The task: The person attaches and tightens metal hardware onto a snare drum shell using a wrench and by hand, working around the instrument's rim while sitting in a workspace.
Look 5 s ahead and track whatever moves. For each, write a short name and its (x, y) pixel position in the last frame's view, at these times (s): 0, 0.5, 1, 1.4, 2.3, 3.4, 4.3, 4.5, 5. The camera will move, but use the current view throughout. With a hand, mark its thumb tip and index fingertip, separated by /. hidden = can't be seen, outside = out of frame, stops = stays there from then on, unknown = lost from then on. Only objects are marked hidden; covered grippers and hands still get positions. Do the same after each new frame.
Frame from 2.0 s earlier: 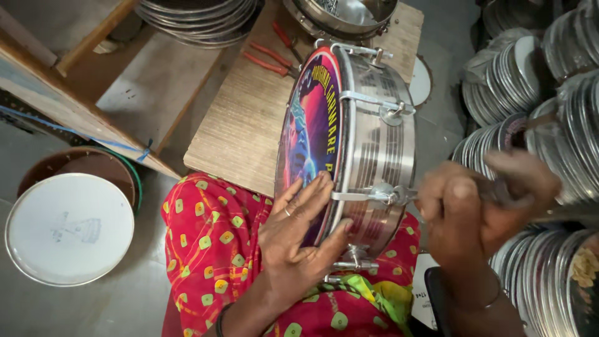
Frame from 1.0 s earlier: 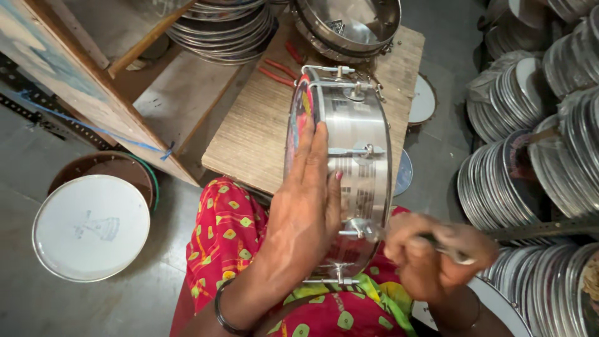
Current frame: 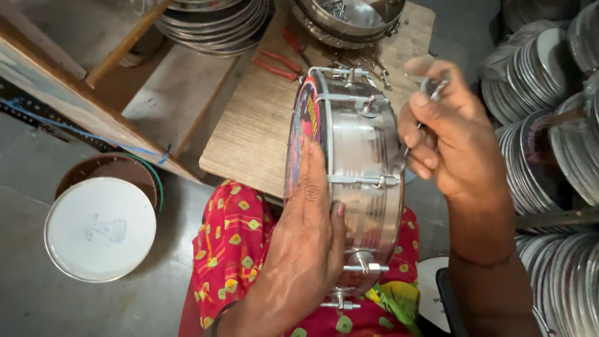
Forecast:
metal wrench: (417, 126) (462, 163) (457, 221) (450, 153) (463, 183) (474, 178) (417, 141) (497, 184) (446, 144)
left hand: (337, 209)/(307, 144) (339, 212)/(306, 160) (338, 217)/(310, 163) (341, 217)/(309, 163) (345, 220)/(313, 168) (343, 222)/(309, 167) (349, 227)/(321, 171) stops
right hand: (419, 96)/(412, 70) (457, 164)/(500, 134) (436, 213)/(428, 206) (444, 138)/(459, 95) (438, 168)/(461, 116) (454, 160)/(500, 115) (411, 124)/(402, 92) (492, 160)/(546, 130) (440, 126)/(444, 83)

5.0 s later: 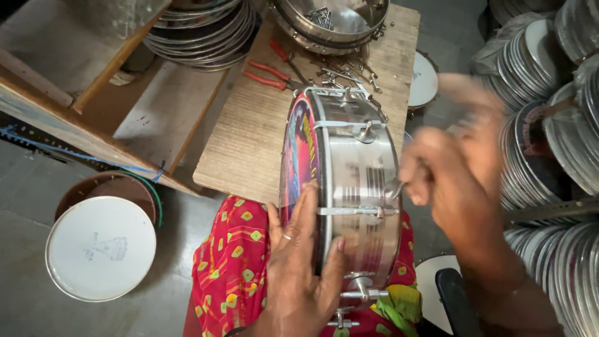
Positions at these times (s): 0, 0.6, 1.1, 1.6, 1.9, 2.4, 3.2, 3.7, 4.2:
metal wrench: (431, 154) (422, 148) (398, 154) (435, 172) (471, 174) (402, 155) (402, 155) (406, 167) (454, 208)
left hand: (339, 242)/(305, 190) (339, 241)/(307, 190) (339, 241)/(309, 189) (340, 240)/(308, 188) (337, 238)/(303, 186) (340, 242)/(307, 188) (336, 247)/(299, 194) (335, 246)/(296, 193) (332, 242)/(289, 191)
right hand: (423, 137)/(424, 93) (413, 139)/(400, 105) (398, 128)/(384, 90) (425, 160)/(447, 109) (446, 165)/(467, 108) (396, 141)/(386, 106) (392, 131)/(385, 91) (405, 142)/(410, 99) (440, 203)/(477, 167)

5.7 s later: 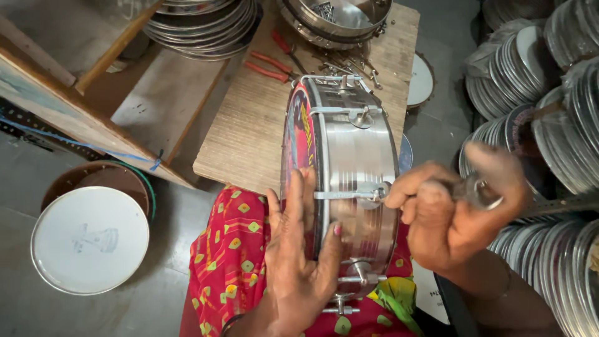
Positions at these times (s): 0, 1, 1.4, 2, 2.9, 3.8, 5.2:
steel snare drum with colorful printed head: (340, 185) (345, 174) (351, 194) (328, 193) (345, 204) (368, 180) (353, 168)
metal wrench: (447, 190) (448, 171) (430, 145) hidden hidden (435, 162) (466, 187)
left hand: (333, 230)/(288, 176) (338, 226)/(297, 173) (338, 223)/(299, 170) (324, 157)/(282, 100) (389, 200)/(361, 127) (353, 227)/(338, 136) (339, 192)/(318, 172)
right hand: (436, 180)/(484, 137) (434, 168)/(464, 133) (430, 127)/(445, 85) (385, 189)/(375, 187) (405, 163)/(388, 154) (439, 172)/(425, 145) (468, 176)/(500, 163)

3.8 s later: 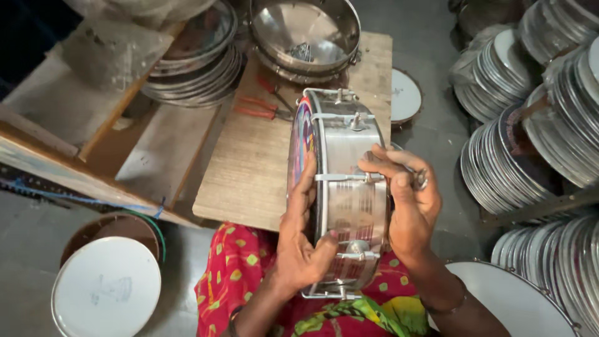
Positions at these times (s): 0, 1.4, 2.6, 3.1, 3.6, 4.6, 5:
steel snare drum with colorful printed head: (339, 192) (328, 183) (329, 178) (330, 176) stops
metal wrench: (398, 170) (417, 188) (427, 145) (390, 142) (426, 179) (409, 141) (398, 141)
left hand: (331, 234)/(309, 158) (319, 206)/(298, 190) (316, 211)/(277, 167) (327, 215)/(288, 170) stops
right hand: (400, 178)/(389, 157) (418, 178)/(438, 164) (441, 132)/(449, 108) (384, 127)/(383, 101) (410, 176)/(414, 151) (402, 129)/(408, 92) (389, 127)/(395, 93)

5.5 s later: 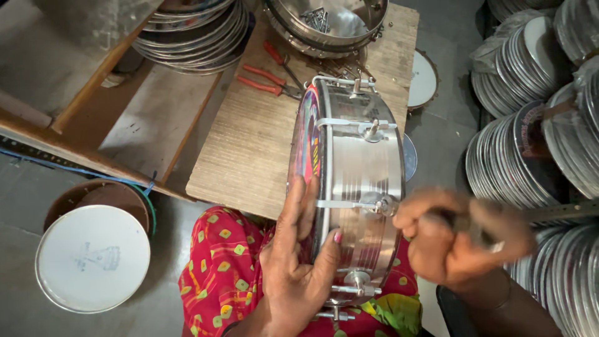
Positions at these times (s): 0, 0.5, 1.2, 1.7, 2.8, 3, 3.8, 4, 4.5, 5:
steel snare drum with colorful printed head: (347, 190) (344, 197) (339, 199) (346, 196) (344, 200) (341, 202) (343, 199) (345, 199) (343, 208) (344, 191)
metal wrench: (447, 219) (459, 169) (394, 148) (416, 161) (440, 184) (414, 157) (449, 208) (439, 166) (455, 222) (466, 239)
left hand: (335, 233)/(292, 178) (329, 235)/(286, 179) (330, 234)/(290, 181) (339, 235)/(303, 180) (334, 236)/(294, 183) (334, 237)/(296, 184) (335, 236)/(295, 182) (336, 237)/(298, 186) (329, 240)/(280, 190) (335, 239)/(285, 190)
right hand: (428, 215)/(474, 202) (442, 149)/(470, 104) (390, 123)/(385, 76) (412, 150)/(427, 105) (433, 173)/(473, 127) (408, 136)/(416, 81) (435, 208)/(485, 182) (430, 160)/(458, 106) (451, 223)/(503, 190) (465, 239)/(505, 225)

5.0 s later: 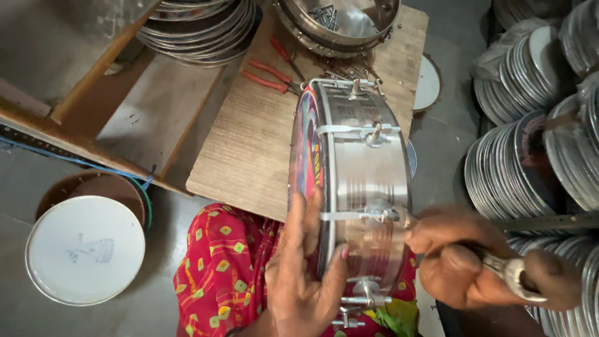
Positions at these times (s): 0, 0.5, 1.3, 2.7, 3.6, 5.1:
steel snare drum with colorful printed head: (351, 197) (354, 184) (356, 198) (316, 205) (337, 168) (356, 168)
metal wrench: (477, 253) (491, 239) (439, 162) hidden hidden (468, 180)
left hand: (340, 245)/(291, 194) (352, 244)/(304, 192) (346, 242)/(296, 187) (305, 204)/(289, 156) (314, 208)/(292, 153) (363, 176)/(367, 163)
right hand: (474, 251)/(521, 242) (470, 246)/(527, 223) (432, 150)/(442, 102) (343, 239)/(332, 253) (373, 185)/(369, 178) (460, 174)/(499, 154)

